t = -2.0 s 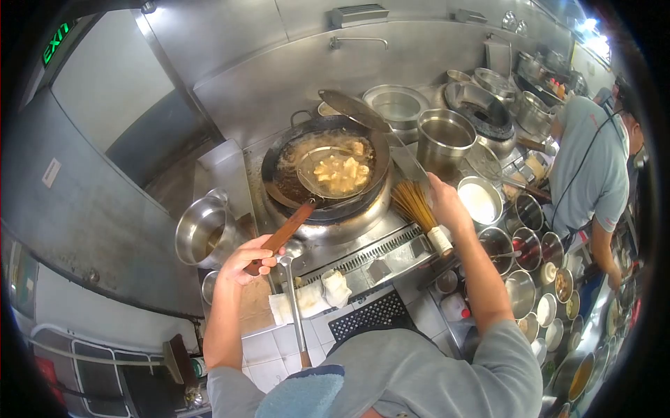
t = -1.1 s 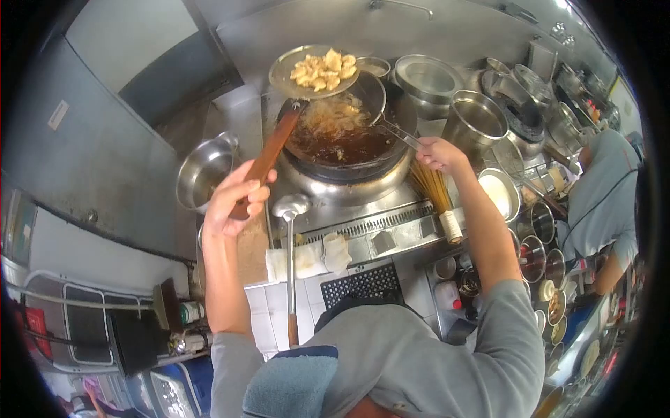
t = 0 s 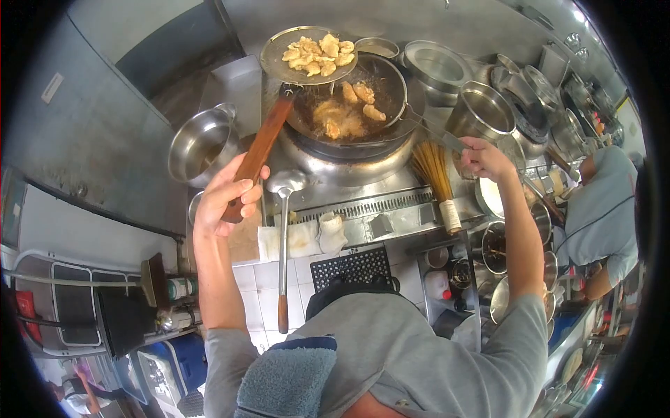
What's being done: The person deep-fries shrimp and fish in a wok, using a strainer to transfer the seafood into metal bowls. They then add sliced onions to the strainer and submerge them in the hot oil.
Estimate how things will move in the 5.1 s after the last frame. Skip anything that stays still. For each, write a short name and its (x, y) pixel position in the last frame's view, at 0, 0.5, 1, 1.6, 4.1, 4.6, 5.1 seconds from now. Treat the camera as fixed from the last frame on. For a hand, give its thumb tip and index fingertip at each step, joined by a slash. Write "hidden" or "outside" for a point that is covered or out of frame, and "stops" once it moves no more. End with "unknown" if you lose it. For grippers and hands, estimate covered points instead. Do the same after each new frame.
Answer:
wooden-handled flat strainer: (288, 95) (284, 93) (290, 84) (290, 100) hidden hidden (379, 132)
metal-handled mesh sieve: (402, 113) (411, 93) (405, 95) (399, 124) hidden hidden hidden
batch of pale fried seafood pieces: (318, 54) (314, 51) (323, 42) (319, 62) hidden hidden (409, 93)
right hand: (466, 155)/(454, 145) (464, 135)/(461, 121) (467, 150)/(462, 131) (466, 152)/(454, 144) unknown

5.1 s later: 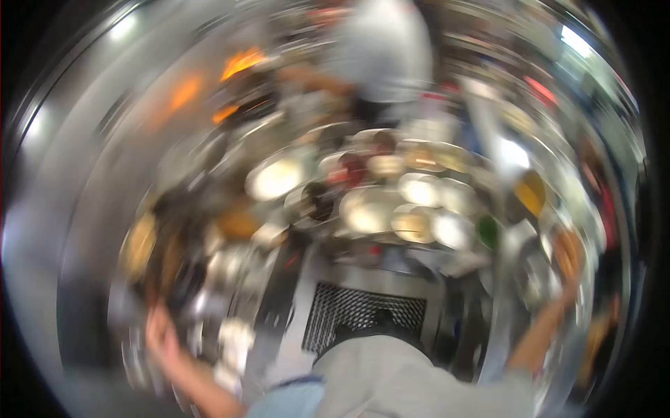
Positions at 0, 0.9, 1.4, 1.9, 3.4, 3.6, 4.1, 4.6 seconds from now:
wooden-handled flat strainer: (153, 278) (152, 299) (152, 313) (125, 342) (121, 293) (136, 302) (132, 311) (133, 317)
long steel ladle with wooden grip: (244, 370) (244, 370) (244, 370) (242, 364) (167, 254) (169, 276) (156, 267) (146, 244)
batch of pale fried seafood pieces: (139, 246) (137, 272) (136, 289) (106, 324) (97, 267) (118, 283) (107, 286) (101, 266)

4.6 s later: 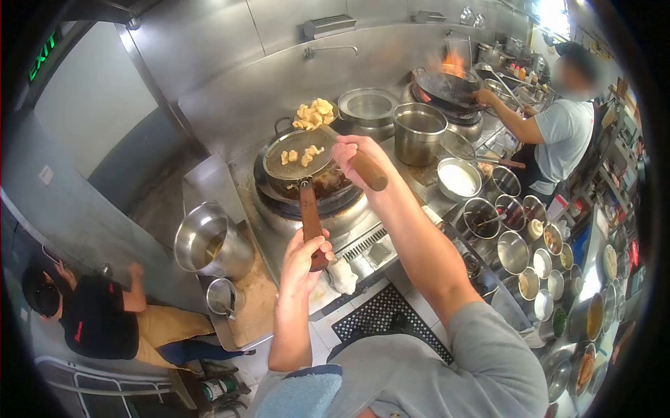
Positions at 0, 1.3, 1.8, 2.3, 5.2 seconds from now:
long steel ladle with wooden grip: (339, 140) hidden hidden (608, 308) hidden

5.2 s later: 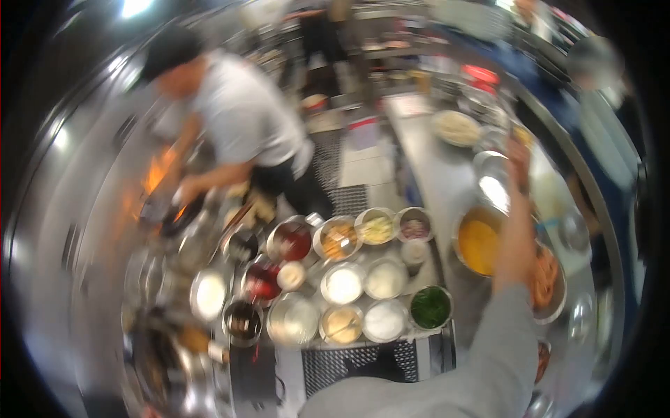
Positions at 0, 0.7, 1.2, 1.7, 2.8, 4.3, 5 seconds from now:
wooden-handled flat strainer: hidden outside outside (128, 415) (132, 397) (143, 411) (139, 413)
metal-handled mesh sieve: hidden (153, 374) (153, 374) (148, 371) (123, 352) (127, 352) (125, 373)
long steel ladle with wooden grip: (513, 136) outside outside outside stops
left hand: (152, 414)/(156, 414) outside outside outside (154, 413)/(148, 406) outside outside
right hand: (521, 141)/(507, 131) outside outside (177, 369)/(162, 361) (151, 345)/(144, 341) (155, 349)/(149, 343) (154, 364)/(146, 360)

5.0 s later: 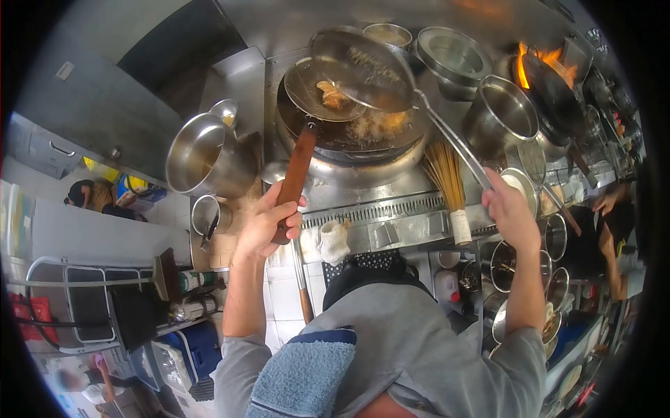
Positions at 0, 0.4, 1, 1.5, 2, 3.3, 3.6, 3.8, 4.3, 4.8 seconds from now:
wooden-handled flat strainer: (310, 127) (308, 125) (287, 105) (347, 127) (266, 97) (282, 155) (313, 143) (327, 140) (306, 146) (277, 155)
metal-handled mesh sieve: (415, 96) (396, 94) (392, 98) (408, 56) (400, 106) (408, 138) stops
long steel ladle with wooden grip: (296, 251) (296, 251) (296, 251) (296, 251) (296, 251) (439, 206) (381, 172) (413, 273) (393, 321) (376, 354)
small browned fried piece: (331, 95) (331, 101) (335, 70) (358, 86) (281, 47) (287, 108) (337, 80) (454, 175) hidden hidden
left hand: (295, 206)/(299, 183) (299, 202)/(302, 175) (294, 206)/(283, 169) (336, 207)/(338, 183) (240, 228)/(246, 182) (292, 245)/(292, 221) (313, 254)/(312, 222) (311, 219)/(316, 194) unknown
right hand: (493, 197)/(484, 168) (476, 166)/(464, 145) (449, 164)/(440, 156) (473, 138)/(465, 114) (457, 177)/(447, 152) (413, 292)/(429, 252) (377, 211)/(373, 197) (414, 313)/(405, 283) unknown

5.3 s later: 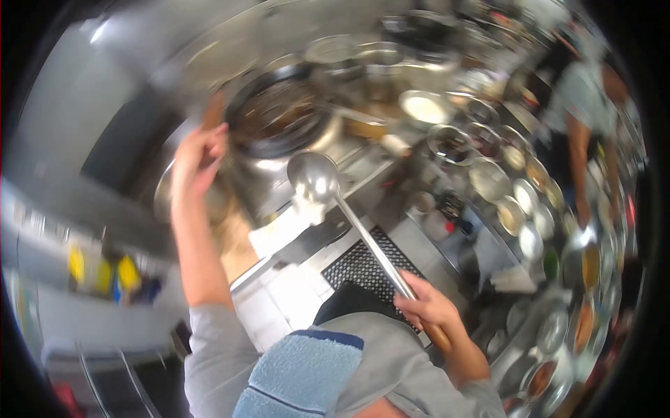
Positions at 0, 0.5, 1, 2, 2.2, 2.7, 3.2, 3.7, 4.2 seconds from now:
wooden-handled flat strainer: (218, 96) (194, 116) (216, 131) (270, 113) (261, 119) (263, 121) (267, 119) (261, 125) (257, 123)
metal-handled mesh sieve: (319, 109) (319, 109) (300, 102) (329, 59) (330, 60) (305, 85) (280, 98) (317, 53) (295, 97)
long steel ladle with wooden grip: (374, 249) (269, 224) (255, 192) stops
left hand: (215, 133)/(218, 124) (205, 157)/(204, 147) (216, 147)/(211, 143) (265, 182)/(260, 155) (257, 193)/(253, 163) (269, 201)/(262, 172) (276, 193)/(266, 176) (265, 197)/(255, 179) (265, 196)/(257, 181)
right hand: (397, 308)/(389, 275) (282, 258)/(277, 252) (352, 121)/(343, 101) (370, 74)/(366, 70) (369, 76)/(365, 69) (342, 84)/(333, 84) (320, 90)/(310, 91) (357, 53)/(348, 46) (329, 95)/(320, 92)

